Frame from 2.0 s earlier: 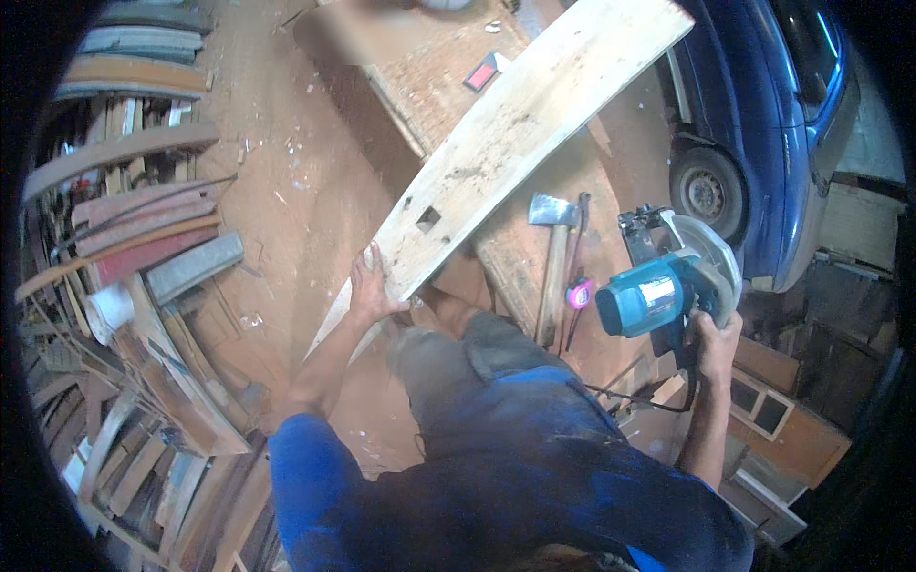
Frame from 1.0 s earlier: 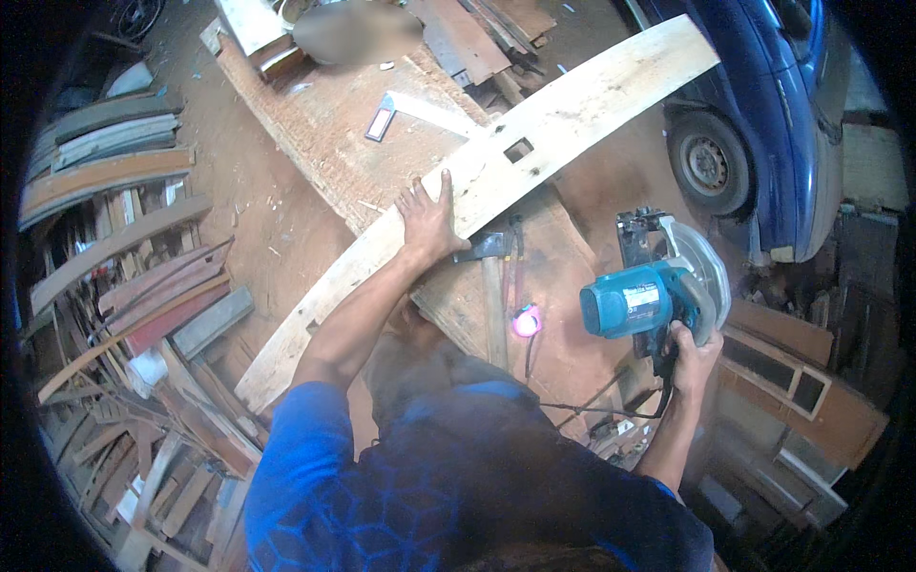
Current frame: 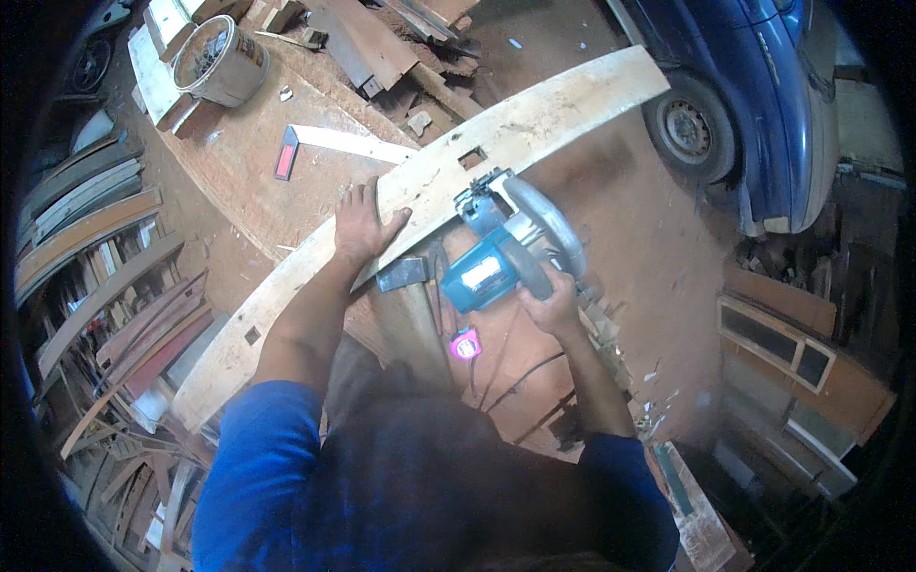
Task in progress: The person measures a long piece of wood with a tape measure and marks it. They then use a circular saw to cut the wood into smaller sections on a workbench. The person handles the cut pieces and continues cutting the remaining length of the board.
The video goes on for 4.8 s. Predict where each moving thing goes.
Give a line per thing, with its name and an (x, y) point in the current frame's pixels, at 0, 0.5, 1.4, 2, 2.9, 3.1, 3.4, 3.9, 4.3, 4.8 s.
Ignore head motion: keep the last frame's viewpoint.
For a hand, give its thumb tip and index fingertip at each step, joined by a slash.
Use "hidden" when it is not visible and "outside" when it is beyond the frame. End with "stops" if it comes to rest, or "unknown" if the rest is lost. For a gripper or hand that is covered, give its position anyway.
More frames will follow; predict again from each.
long pale wooden plank: (408, 197) (410, 200) (406, 203) (393, 204) (325, 257) (324, 253) (359, 221) (346, 241) (365, 214) (348, 214)
teal circular saw: (512, 250) (501, 240) (489, 220) (465, 183) (438, 151) (441, 153) (479, 198) (524, 248) (551, 260) (527, 242)
left hand: (408, 213)/(372, 178) (406, 216)/(371, 180) (406, 221)/(369, 183) (400, 225)/(369, 186) (402, 229)/(370, 196) (399, 226)/(366, 193) (397, 213)/(362, 175) (401, 259)/(368, 181) (417, 249)/(407, 157) (410, 177)/(361, 149)
right hand: (520, 290)/(527, 268) (511, 282)/(517, 258) (499, 263)/(506, 240) (472, 225)/(477, 202) (439, 184)/(441, 161) (437, 183)/(440, 160) (470, 248)/(483, 207) (522, 295)/(530, 264) (551, 315)/(563, 286) (534, 286)/(540, 260)

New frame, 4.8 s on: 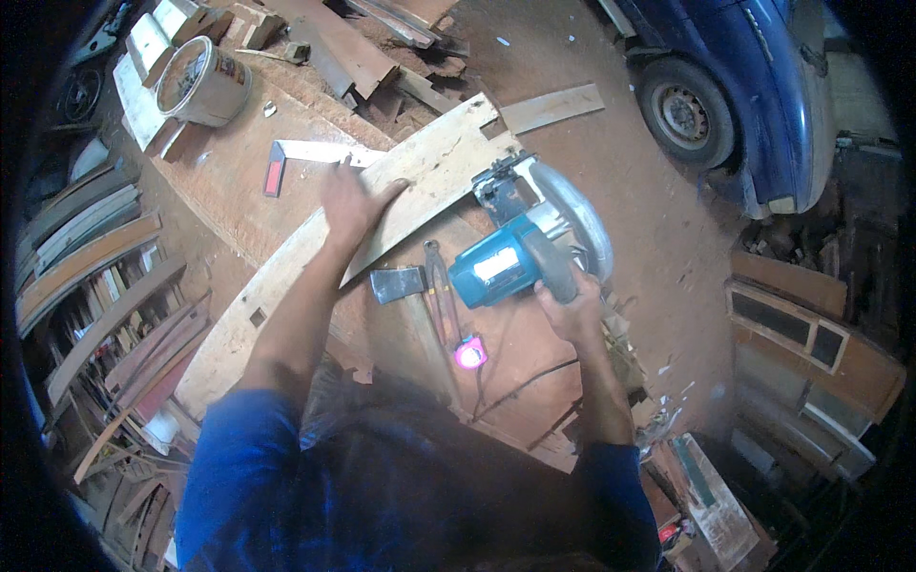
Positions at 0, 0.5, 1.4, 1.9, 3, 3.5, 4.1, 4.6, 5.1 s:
long pale wooden plank: (341, 226) (344, 224) (343, 229) (343, 229) (332, 239) (314, 263) (319, 267) (387, 195) (413, 188)
teal circular saw: (530, 240) (506, 236) (488, 206) (467, 171) (453, 153) (520, 226) (535, 239) (552, 279) (513, 251)
left hand: (402, 182)/(349, 158) (399, 186)/(356, 175) (400, 186)/(359, 179) (393, 185)/(361, 179) (372, 180)/(360, 183) (302, 303)/(261, 258) (244, 367)/(223, 308) (353, 268)/(347, 201) (401, 241)/(375, 176)
right hand: (540, 287)/(545, 259) (518, 282)/(524, 256) (504, 255)/(514, 229) (479, 215)/(480, 198) (467, 190)/(465, 173) (531, 265)/(530, 253) (549, 278)/(554, 257) (555, 325)/(563, 302) (518, 296)/(524, 271)

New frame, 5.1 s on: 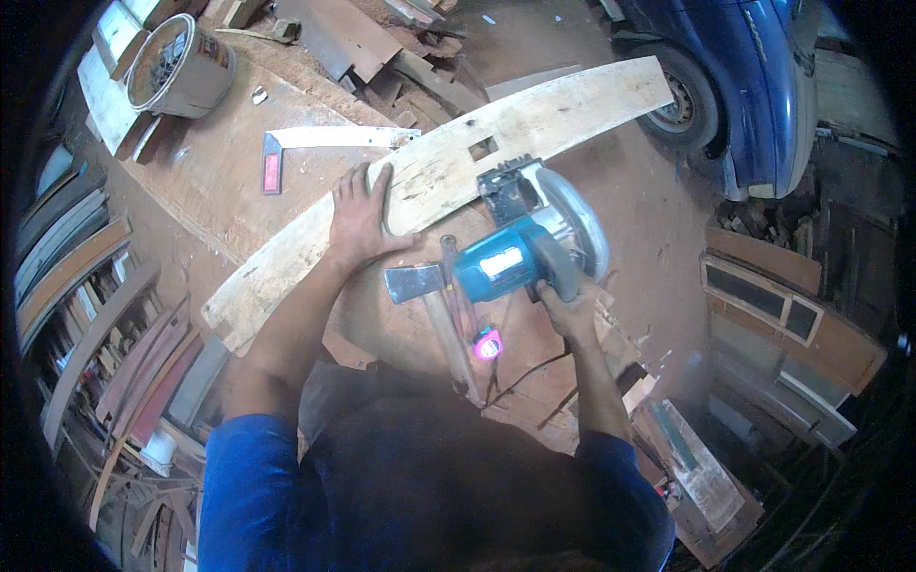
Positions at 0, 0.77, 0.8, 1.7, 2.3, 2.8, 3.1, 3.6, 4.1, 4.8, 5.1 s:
teal circular saw: (530, 240) (562, 317) (569, 330) (591, 366) stops
pink tape measure: (487, 345) (487, 345) (487, 345) (488, 353) (489, 358) (335, 215) (239, 175) (224, 183) (217, 128) stops
long metal pincers: (457, 283) (457, 283) (457, 283) (457, 283) (483, 287) (356, 165) (265, 102) (254, 103) stops
metal try square with red handle: (315, 137) (315, 137) (315, 137) (315, 137) (315, 137) (315, 137) (315, 137) (315, 137) (315, 137) (281, 122) (289, 101)
left hand: (414, 234)/(386, 166) (418, 237)/(390, 158) (419, 237)/(391, 158) (423, 239)/(398, 161) (420, 244)/(393, 165) (427, 234)/(389, 173) (415, 240)/(390, 163) (418, 245)/(393, 170) (431, 236)/(405, 177) (419, 243)/(403, 187) (419, 227)/(389, 166)
right hand: (540, 284)/(543, 260) (551, 348)/(565, 324) (554, 354)/(570, 332) (467, 327)/(490, 308) (493, 322)/(514, 321) (336, 164)/(349, 164) (251, 137)/(276, 136) (226, 182)/(234, 154) (259, 136)/(262, 110) (265, 140)/(274, 116) (333, 165)/(357, 143)

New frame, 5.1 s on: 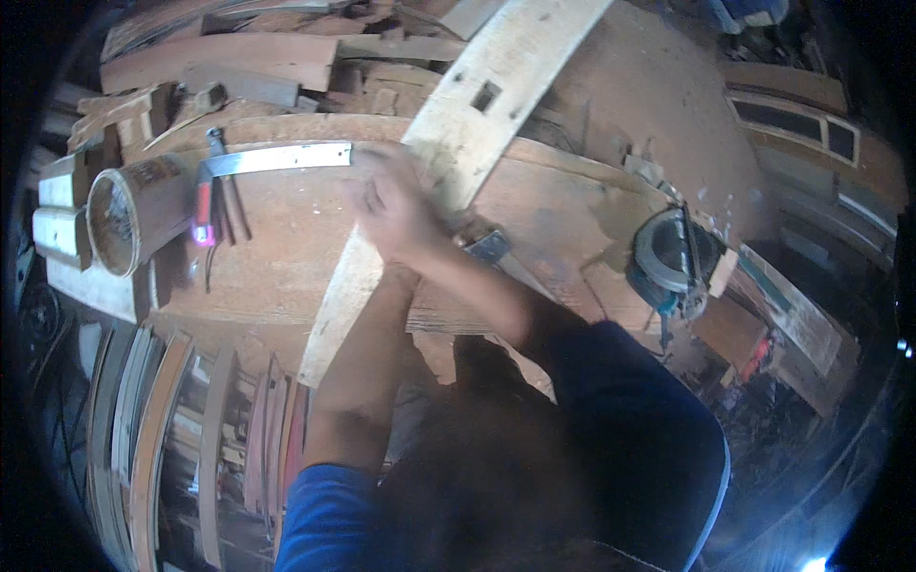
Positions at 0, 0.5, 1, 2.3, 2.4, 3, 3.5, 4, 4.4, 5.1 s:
long pale wooden plank: (444, 157) (434, 162) (445, 152) (430, 224) (430, 219) (423, 225) (419, 228) (425, 215) (421, 197) (395, 121)
teal circular saw: (676, 260) (676, 260) (676, 260) (676, 260) (676, 260) (676, 260) (676, 260) (692, 269) (571, 403) (415, 385)
wooden-handled hatchet: (512, 266) (528, 252) (541, 257) (549, 264) (540, 263) (425, 293) (433, 295) stops
left hand: (459, 199)/(398, 157) (467, 215)/(395, 159) (471, 214)/(402, 151) (430, 275)/(421, 190) (423, 276)/(420, 195) (430, 275)/(416, 211) (299, 274)/(267, 254) (296, 262)/(275, 253) (291, 259)/(269, 247) (282, 290)/(257, 292)
right hand: (345, 198)/(355, 162) (524, 266)/(539, 243) (579, 12)/(561, 13) (539, 280)/(563, 264) (528, 282)/(553, 264) (421, 298)/(442, 273) (624, 268)/(630, 259) (654, 281)/(662, 262) (577, 391)/(585, 370) (427, 467)/(432, 435)

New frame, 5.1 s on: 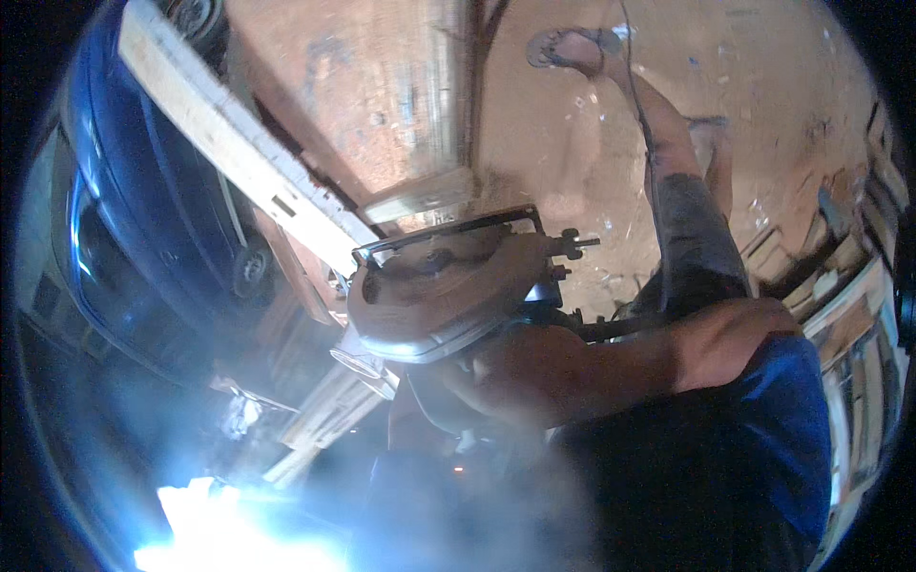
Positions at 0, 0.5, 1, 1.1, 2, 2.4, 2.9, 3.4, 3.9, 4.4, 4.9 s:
long pale wooden plank: (293, 207) (310, 203) (358, 187) (370, 191) (353, 175) (357, 190) (358, 200) (377, 223) (378, 242) (358, 221) (370, 220)
teal circular saw: (451, 293) (437, 270) (287, 286) (305, 284) (306, 258) (298, 276) (290, 272) (297, 256) (294, 267) (288, 262) (278, 279)
left hand: (406, 299)/(423, 307) (392, 288)/(409, 292) (383, 274)/(387, 284) (397, 280)/(400, 285) stops
right hand: (479, 406)/(449, 359) (455, 403)/(448, 358) (366, 272)/(338, 233) (384, 255)/(357, 219) (389, 235)/(361, 196) (365, 244)/(347, 217) (351, 237)/(340, 219) (340, 214)/(329, 195) (318, 225)/(306, 211) (324, 236)/(311, 215) (309, 258)/(299, 240)

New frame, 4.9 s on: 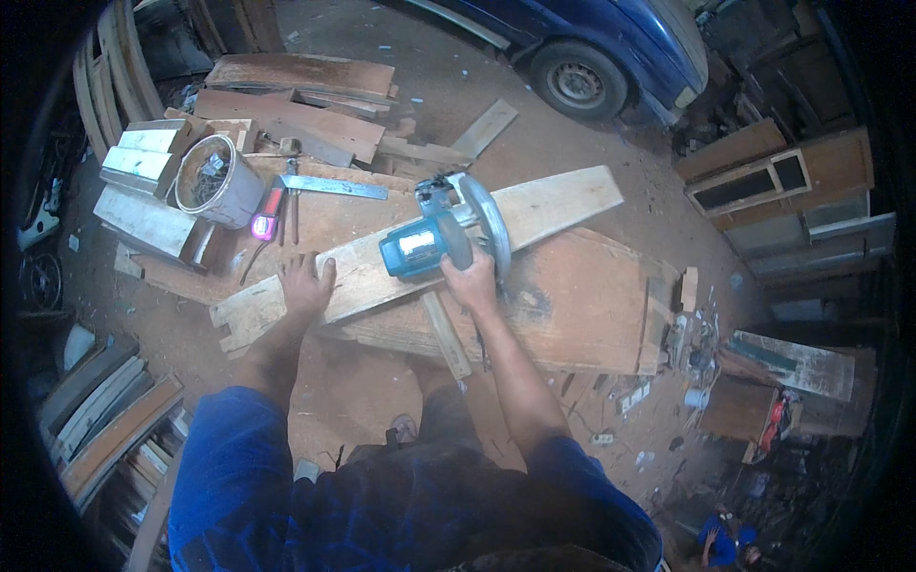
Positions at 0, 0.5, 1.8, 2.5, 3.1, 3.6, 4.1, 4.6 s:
long pale wooden plank: (394, 255) (347, 278) (355, 276) (366, 251) (393, 290) (387, 264) (404, 297) (392, 305)
teal circular saw: (447, 232) (447, 224) (566, 372) (569, 419) (570, 418) (569, 378) (603, 307) (585, 291)
left hand: (330, 264)/(315, 256) (329, 265)/(315, 255) (375, 315)/(362, 243) (365, 257)/(354, 219) (395, 314)/(398, 273) (393, 284)/(398, 252) (408, 314)/(406, 277) (274, 234)/(258, 232)
right hand: (443, 257)/(449, 243) (445, 254)/(452, 235) (559, 407)/(566, 393) (557, 447)/(563, 434) (559, 443)/(564, 430) (578, 394)/(584, 375) (566, 317)/(568, 314) (497, 355)/(509, 331)

